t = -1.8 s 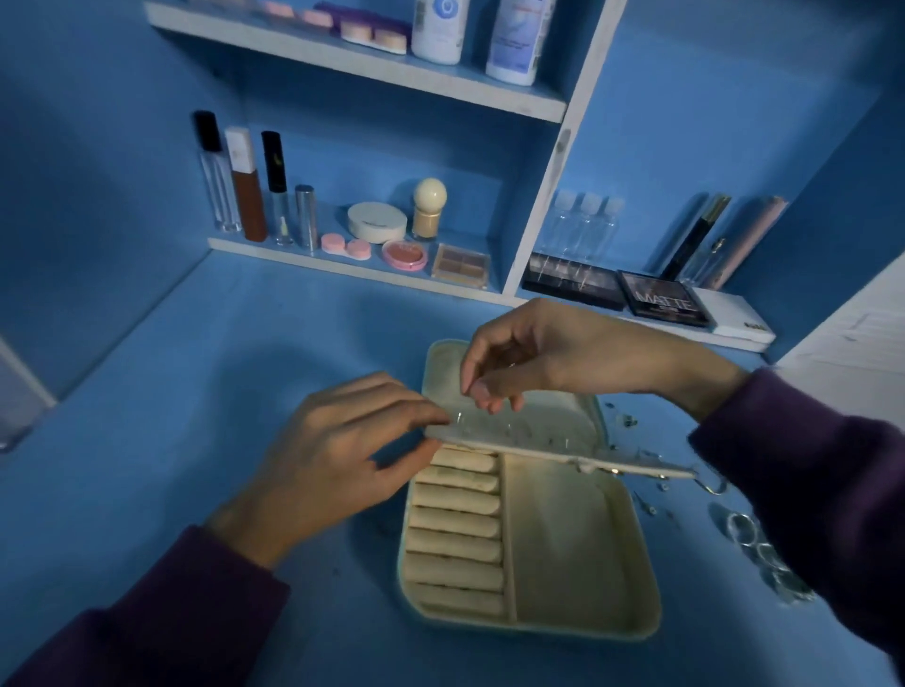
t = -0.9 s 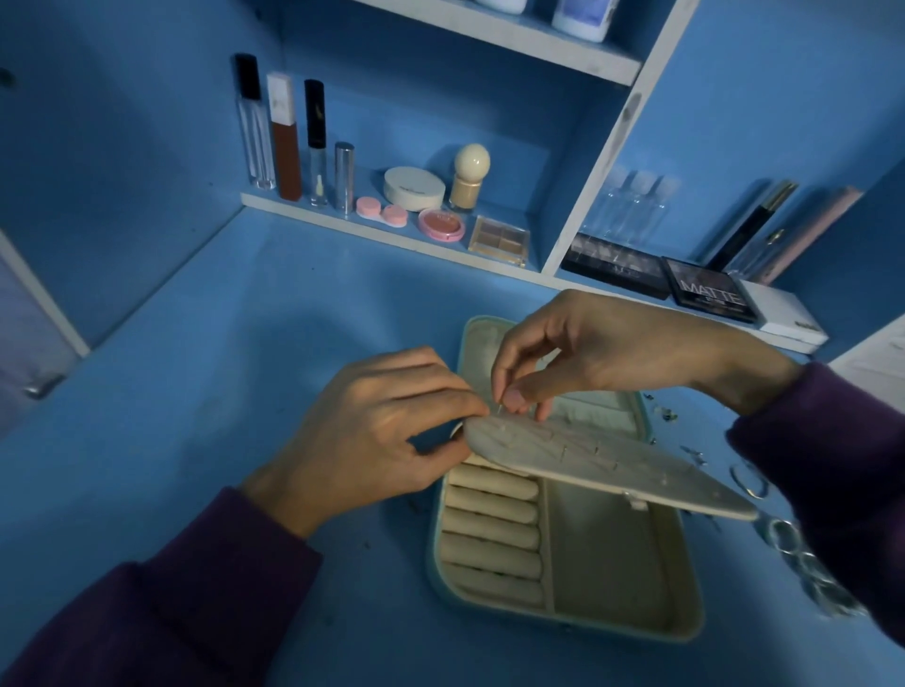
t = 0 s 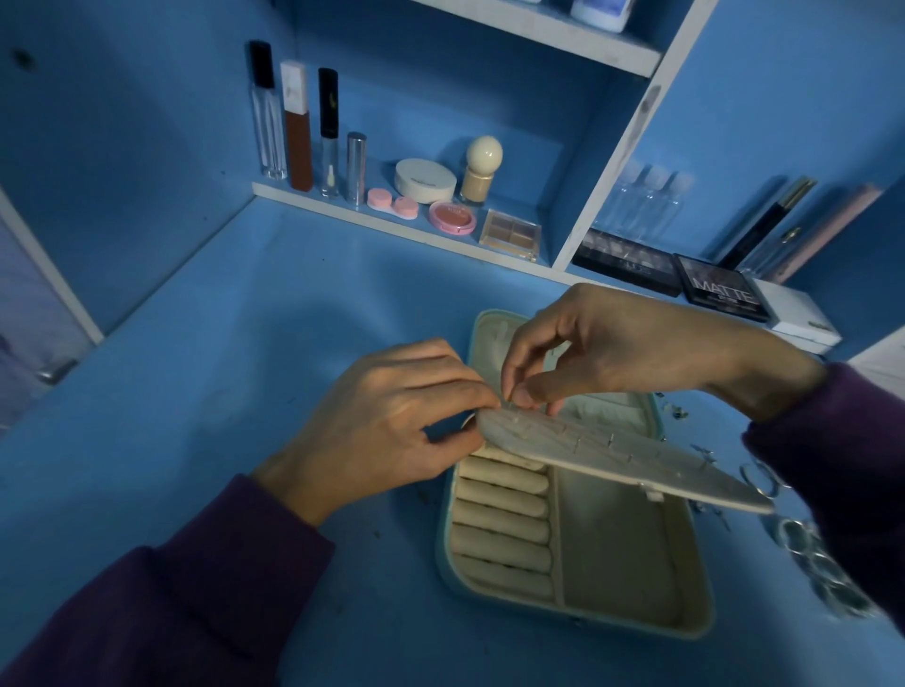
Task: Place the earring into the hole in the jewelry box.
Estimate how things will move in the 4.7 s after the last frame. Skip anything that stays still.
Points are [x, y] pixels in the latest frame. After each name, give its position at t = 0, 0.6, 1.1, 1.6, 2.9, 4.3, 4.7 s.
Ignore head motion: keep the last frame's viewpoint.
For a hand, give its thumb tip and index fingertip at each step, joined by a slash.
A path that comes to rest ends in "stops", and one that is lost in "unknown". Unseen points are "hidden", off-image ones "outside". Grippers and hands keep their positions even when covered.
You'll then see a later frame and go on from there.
cream perforated earring panel: [624, 458] [620, 458] [623, 461] [620, 462] [605, 365] [576, 354] [578, 354]
left hand: [488, 406]/[487, 396] [489, 406]/[487, 399] [489, 406]/[486, 400] [490, 405]/[485, 401] [519, 363]/[511, 336] [484, 344]/[511, 311] [485, 346]/[512, 308]
right hand: [512, 399]/[502, 403] [517, 402]/[504, 399] [516, 405]/[507, 412] [505, 413]/[511, 421] [693, 288]/[670, 327] [710, 448]/[710, 449] [707, 442]/[705, 444]

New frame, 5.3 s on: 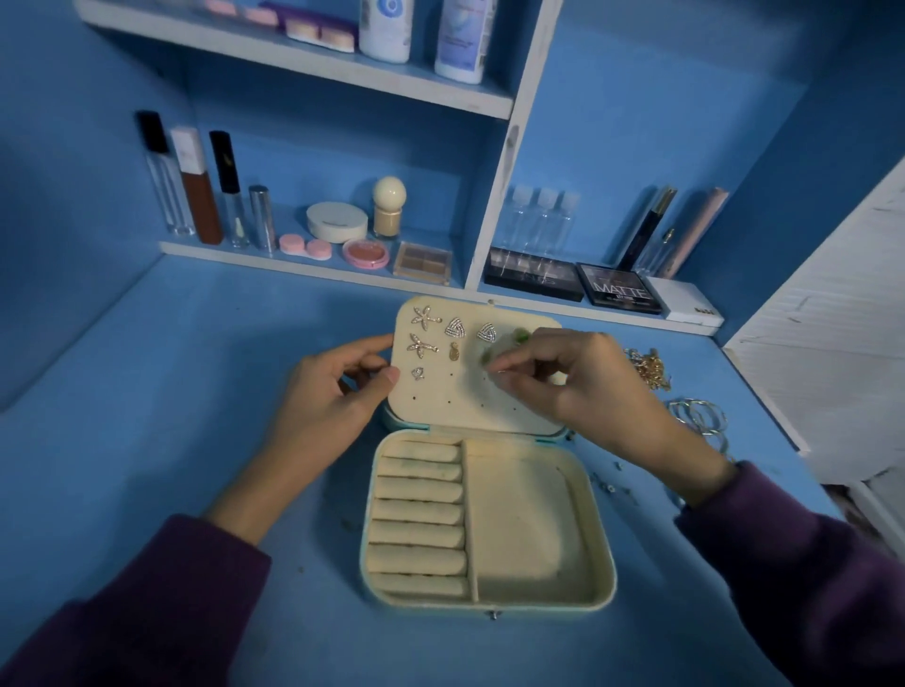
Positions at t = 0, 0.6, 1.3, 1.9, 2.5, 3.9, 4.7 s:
small silver heart earring: [489, 371] [461, 372] [452, 366] [452, 375] stops
right hand: [498, 377]/[486, 370] [464, 378]/[443, 365] [462, 369]/[450, 351] [465, 375]/[456, 367] [467, 372]/[462, 372] [540, 349]/[514, 344] [594, 395]/[580, 396]

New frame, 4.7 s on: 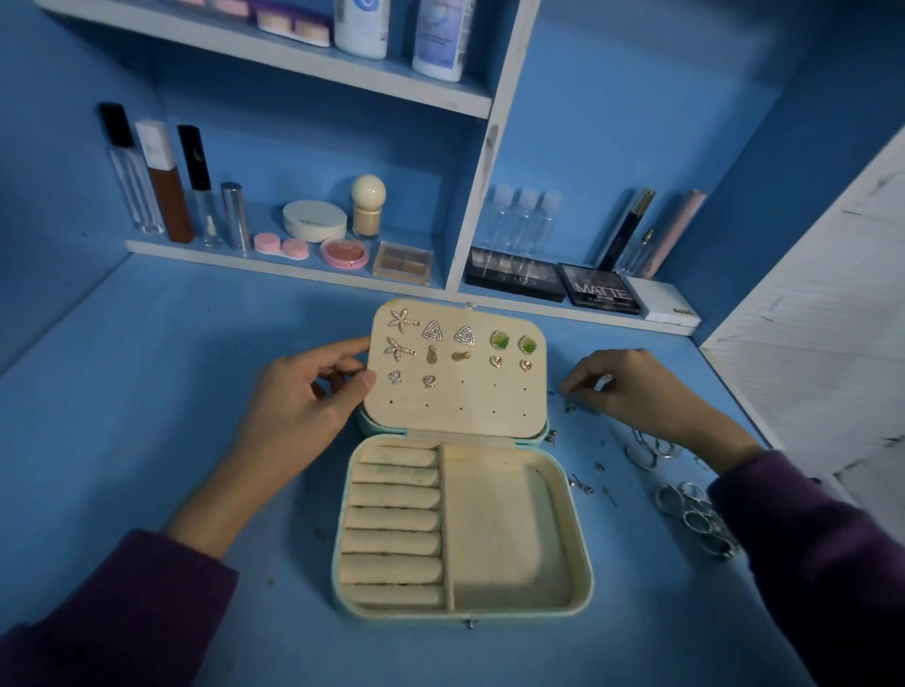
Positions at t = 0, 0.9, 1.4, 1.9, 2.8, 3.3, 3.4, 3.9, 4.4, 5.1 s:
tiny clear earring back: hidden hidden hidden hidden hidden hidden hidden [562, 385] [559, 381] [496, 404]
right hand: [576, 396]/[562, 398] [568, 393]/[562, 396] [564, 390]/[558, 396] [571, 385]/[565, 388] [582, 386]/[562, 389] [589, 391]/[564, 388] [588, 390]/[564, 387] [569, 388]/[560, 388] [564, 383]/[560, 387] [504, 404]/[503, 405]

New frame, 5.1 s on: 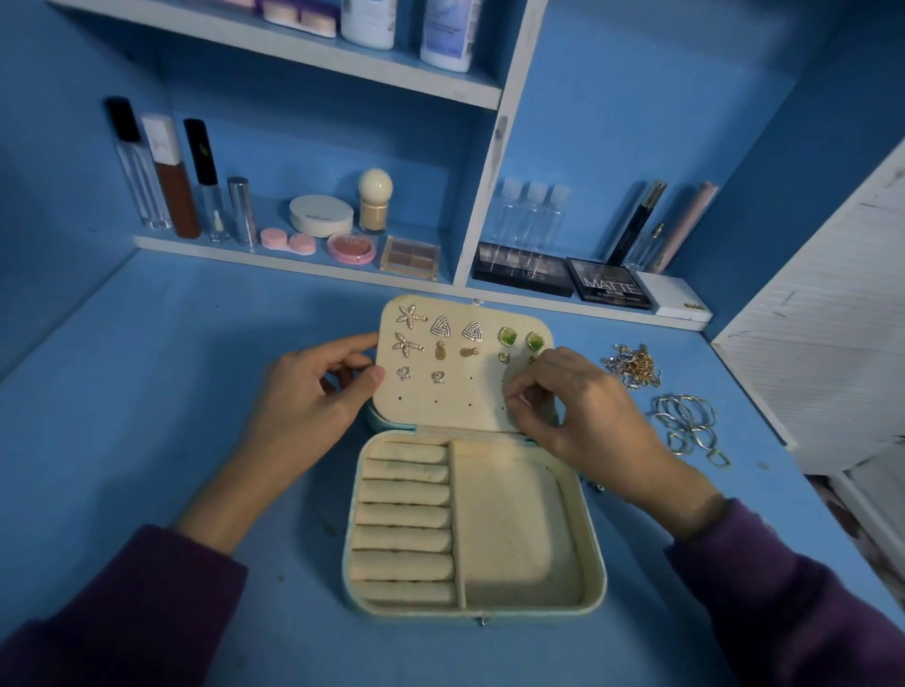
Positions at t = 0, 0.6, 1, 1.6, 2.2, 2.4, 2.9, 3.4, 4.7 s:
cream perforated earring panel: [464, 365] [464, 365] [464, 363] [464, 363] [463, 362] [464, 362] [464, 363] [468, 363] [504, 456]
tiny clear earring back: [506, 399] [510, 400] [503, 464] [509, 486] [504, 502] [498, 506] [489, 507] [482, 366] [453, 410]
left hand: [382, 370]/[397, 326] [382, 368]/[399, 328] [383, 367]/[399, 329] [384, 366]/[400, 333] [383, 365]/[402, 330] [383, 365]/[400, 331] [383, 366]/[398, 328] [445, 380]/[399, 346] [420, 424]/[418, 415]
right hand: [514, 400]/[513, 401] [520, 402]/[514, 403] [512, 473]/[504, 476] [522, 489]/[505, 497] [517, 502]/[495, 513] [508, 506]/[499, 513] [497, 504]/[494, 512] [486, 374]/[481, 377] [459, 408]/[452, 416]

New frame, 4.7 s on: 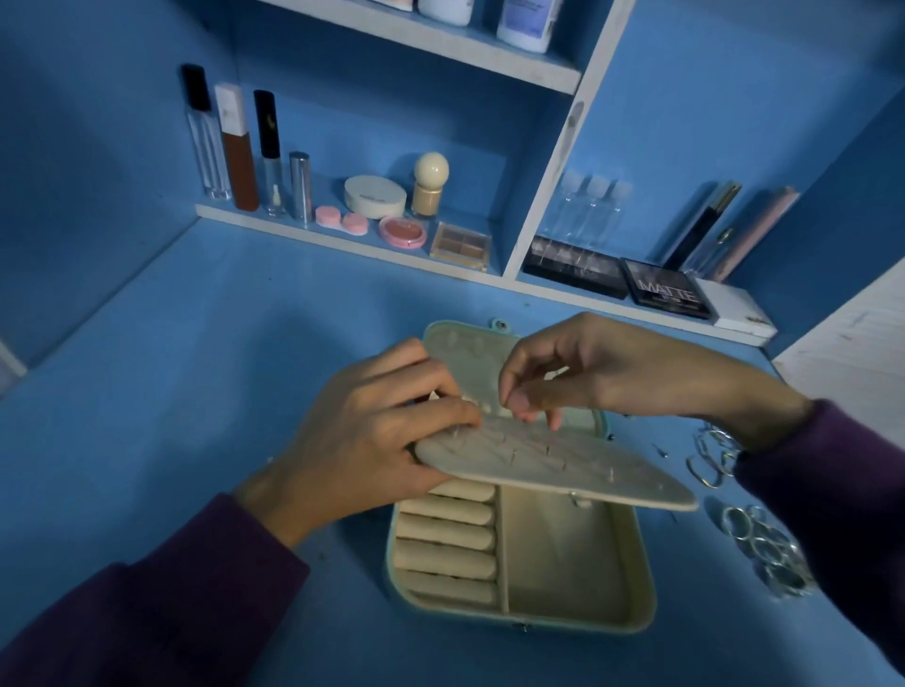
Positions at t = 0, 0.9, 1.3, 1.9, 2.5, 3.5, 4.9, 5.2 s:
cream perforated earring panel: [554, 460] [558, 464] [558, 465] [555, 473] [552, 478] [540, 369] [537, 361] [534, 359]
tiny clear earring back: [505, 407] [494, 421] [491, 425] hidden hidden hidden hidden hidden
left hand: [468, 418]/[467, 408] [476, 417]/[469, 414] [475, 412]/[468, 414] [467, 419]/[468, 418] [479, 428]/[468, 423] [499, 384]/[479, 292] [467, 357]/[480, 291] [461, 359]/[476, 295]
right hand: [511, 405]/[503, 413] [501, 421]/[488, 424] [496, 423]/[486, 428] [504, 430]/[491, 436] [492, 439]/[487, 443] [631, 334]/[588, 353] [705, 496]/[670, 471] [727, 492]/[686, 467]

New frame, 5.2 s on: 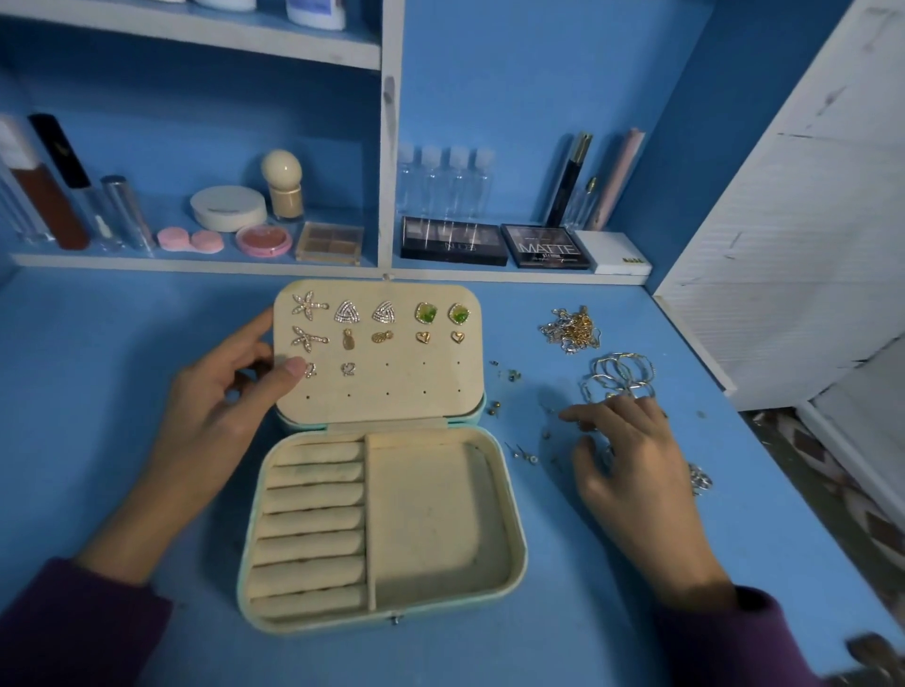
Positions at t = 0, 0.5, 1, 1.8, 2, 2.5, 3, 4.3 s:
cream perforated earring panel: [379, 350] [378, 351] [378, 352] [373, 349] [372, 349] [357, 351] [357, 350] [364, 354]
tiny round stud earring: [553, 459] [553, 459] [559, 440] [459, 424] [424, 407] [374, 365] stops
right hand: [596, 433]/[565, 417] [567, 455]/[556, 452] [563, 445]/[560, 451] [464, 436]/[483, 361] [417, 416]/[439, 340] [376, 364]/[392, 317] [386, 366]/[398, 320] [511, 325]/[497, 325]

